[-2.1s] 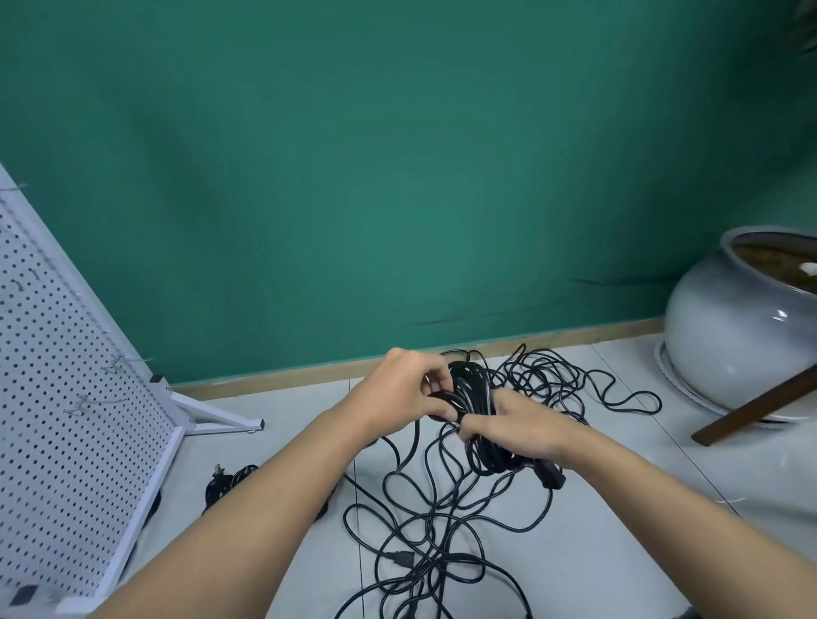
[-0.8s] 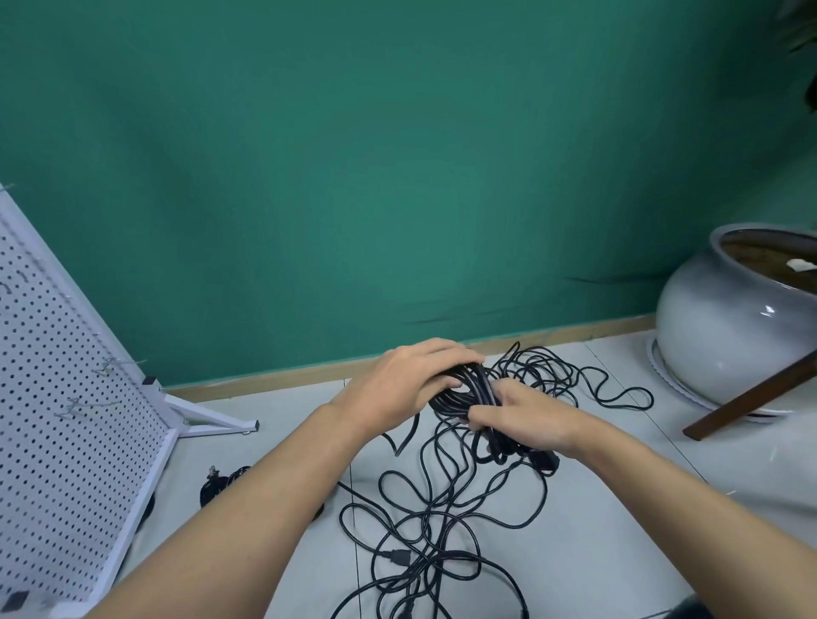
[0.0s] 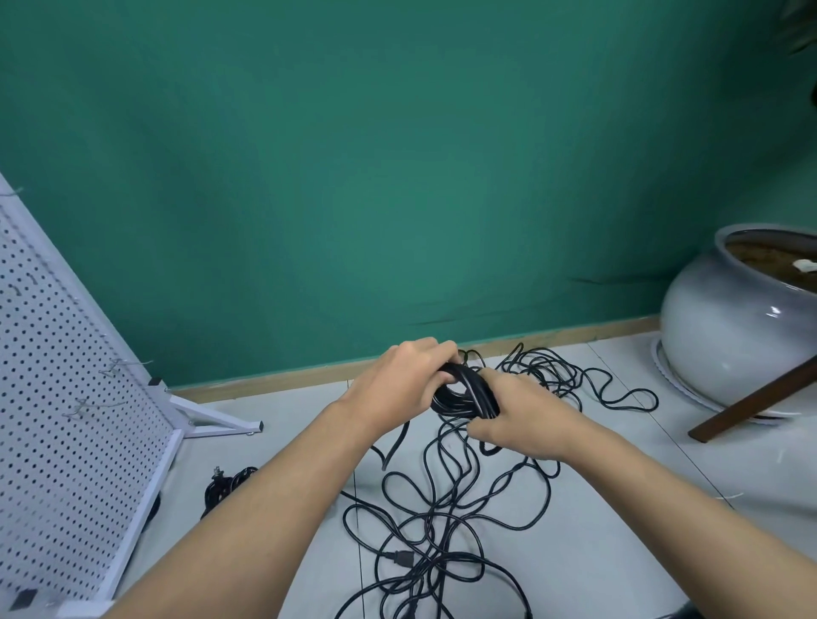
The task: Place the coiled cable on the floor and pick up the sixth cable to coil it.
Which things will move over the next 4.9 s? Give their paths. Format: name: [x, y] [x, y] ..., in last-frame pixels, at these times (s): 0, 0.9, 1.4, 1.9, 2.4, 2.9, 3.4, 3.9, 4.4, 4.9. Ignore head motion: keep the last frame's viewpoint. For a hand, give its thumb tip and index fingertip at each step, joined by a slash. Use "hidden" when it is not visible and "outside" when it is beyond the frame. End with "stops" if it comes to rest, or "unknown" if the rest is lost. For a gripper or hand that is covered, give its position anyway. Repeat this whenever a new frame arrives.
black power cable: [475, 396] [481, 378] [480, 368] [498, 355] [516, 351] [484, 391] [479, 399] [485, 387] [482, 377] [474, 375]
left hand: [448, 370]/[453, 365] [428, 358]/[431, 369] [439, 345]/[443, 346] [455, 450]/[480, 422] [443, 423]/[438, 424] [459, 381]/[451, 368] [463, 397]/[459, 383] [436, 356]/[433, 360] [433, 349]/[439, 348] [427, 341]/[428, 339]
right hand: [470, 424]/[480, 406] [467, 396]/[457, 365] [459, 386]/[455, 360] [474, 362]/[479, 355] [496, 355]/[497, 341] [456, 390]/[449, 372] [471, 417]/[466, 403] [474, 406]/[473, 397] [464, 399]/[464, 385] [455, 403]/[453, 381]

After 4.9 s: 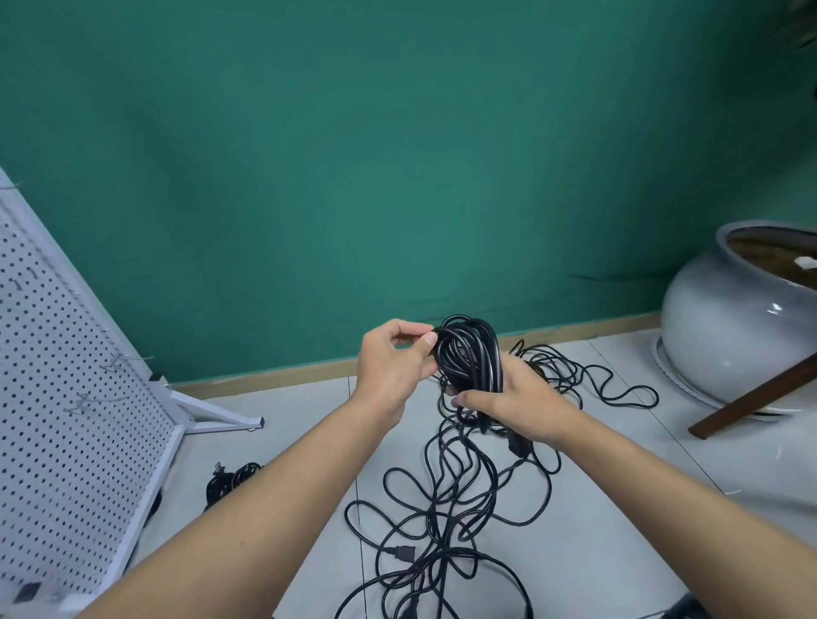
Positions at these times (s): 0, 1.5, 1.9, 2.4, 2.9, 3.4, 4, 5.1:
black power cable: [477, 370] [522, 340] [499, 380] [495, 382] [501, 382] [480, 423] [475, 399] [499, 387]
left hand: [430, 336]/[432, 335] [439, 419]/[444, 415] [460, 370]/[461, 370] [463, 378]/[455, 370] [441, 406]/[420, 398] [453, 350]/[454, 353] [420, 397]/[436, 410] [460, 418]/[466, 419]
right hand: [459, 398]/[457, 376] [509, 355]/[513, 344] [467, 379]/[477, 384] [483, 399]/[490, 392] [495, 395]/[505, 394] [465, 439]/[481, 442] [462, 429]/[462, 417] [475, 406]/[497, 366]

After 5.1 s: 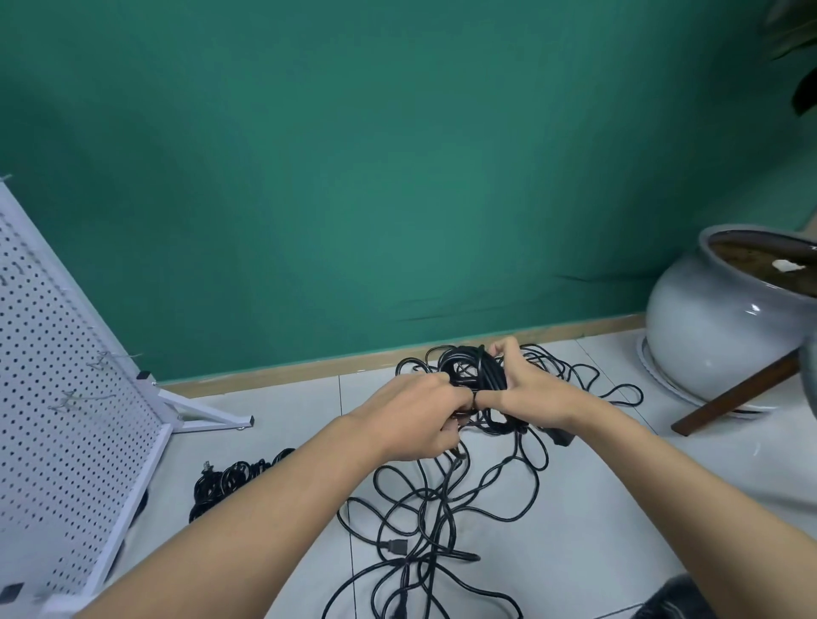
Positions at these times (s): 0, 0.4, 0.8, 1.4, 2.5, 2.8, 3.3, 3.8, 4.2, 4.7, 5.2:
black power cable: [488, 383] [495, 394] [488, 404] [480, 416] [506, 341] [489, 361] [457, 411] [462, 398] [470, 365] [482, 349] [468, 388]
left hand: [450, 413]/[455, 415] [450, 401]/[460, 420] [446, 369]/[460, 386] [430, 375]/[455, 367] [464, 401]/[470, 398] [464, 390]/[460, 401] [455, 384]/[441, 377] [449, 371]/[425, 372] [400, 346]/[427, 360] [457, 400]/[468, 416] [451, 375]/[448, 380]
right hand: [465, 402]/[486, 363] [478, 418]/[481, 381] [479, 440]/[465, 387] [476, 432]/[459, 401] [485, 365]/[508, 332] [483, 378]/[483, 346] [465, 436]/[454, 400] [474, 419]/[444, 376] [478, 382]/[463, 339] [478, 368]/[482, 332] [470, 404]/[449, 369]

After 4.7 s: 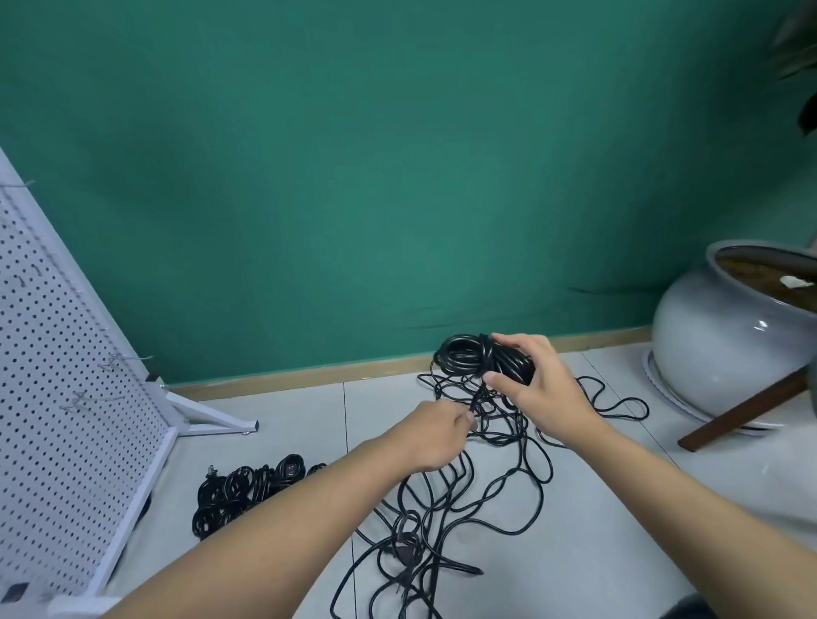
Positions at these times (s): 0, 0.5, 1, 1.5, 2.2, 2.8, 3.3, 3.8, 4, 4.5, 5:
black power cable: [490, 359] [476, 397] [469, 415] [488, 359] [483, 371] [475, 404] [475, 412] [494, 345] [500, 354] [478, 391] [479, 406]
left hand: [464, 410]/[475, 426] [460, 384]/[456, 389] [463, 381]/[449, 378] [428, 399]/[445, 402] [462, 405]/[454, 425] [470, 382]/[450, 371] [433, 379]/[438, 394] [442, 423]/[456, 427] [461, 411]/[465, 421] [448, 393]/[448, 408] [451, 405]/[460, 366]
right hand: [486, 378]/[490, 342] [478, 414]/[457, 378] [459, 414]/[456, 399] [491, 352]/[486, 321] [482, 388]/[482, 338] [461, 417]/[463, 382] [475, 417]/[463, 386] [490, 363]/[500, 322] [495, 375]/[504, 330] [472, 420]/[462, 361] [470, 417]/[460, 382]

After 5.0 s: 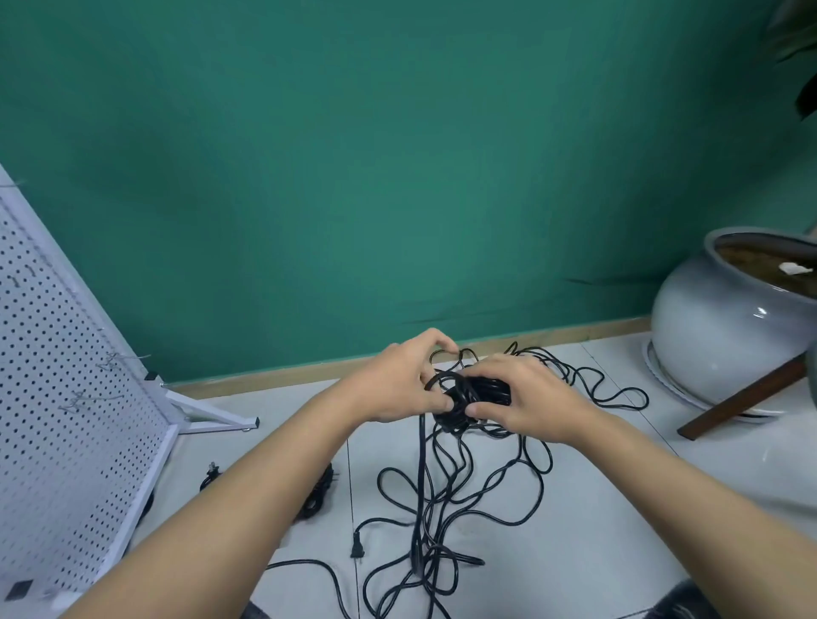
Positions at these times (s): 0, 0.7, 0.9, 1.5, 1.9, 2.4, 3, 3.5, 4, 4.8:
black power cable: [475, 398] [455, 419] [455, 413] [489, 327] [486, 350] [455, 400] [457, 389] [475, 339] [478, 362] [455, 389]
left hand: [447, 397]/[455, 359] [430, 364]/[416, 368] [422, 361]/[411, 370] [418, 389]/[430, 398] [458, 363]/[452, 378] [457, 374]/[448, 370] [414, 366]/[414, 364] [435, 390]/[449, 407] [454, 369]/[439, 377] [406, 361]/[407, 376]
right hand: [465, 409]/[455, 375] [471, 452]/[434, 379] [471, 437]/[437, 380] [492, 349]/[500, 312] [493, 372]/[491, 327] [443, 424]/[445, 388] [466, 394]/[453, 344] [474, 352]/[486, 307] [482, 379]/[475, 335] [469, 396]/[451, 352]

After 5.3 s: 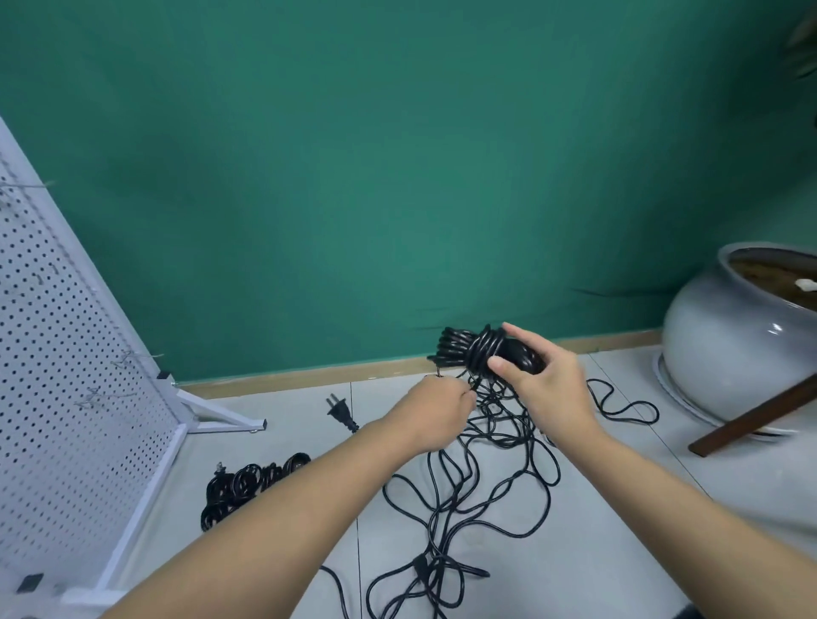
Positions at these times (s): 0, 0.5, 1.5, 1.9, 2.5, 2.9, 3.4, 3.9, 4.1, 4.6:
black power cable: [488, 352] [478, 393] [477, 372] [466, 376] [468, 398] [456, 398] [452, 398] [477, 405] [479, 404] [475, 410]
left hand: [467, 390]/[464, 411] [477, 390]/[450, 376] [437, 366]/[457, 365] [424, 375]/[445, 369] [422, 334]/[432, 344] [420, 351]/[406, 378] [430, 358]/[424, 380] [453, 352]/[442, 370] [457, 357]/[447, 373] [465, 376]/[451, 381]
right hand: [486, 360]/[498, 325] [485, 405]/[473, 365] [500, 360]/[486, 348] [486, 364]/[476, 350] [475, 406]/[468, 369] [469, 412]/[452, 371] [447, 405]/[454, 379] [471, 407]/[468, 390] [473, 409]/[470, 385] [450, 414]/[462, 384]

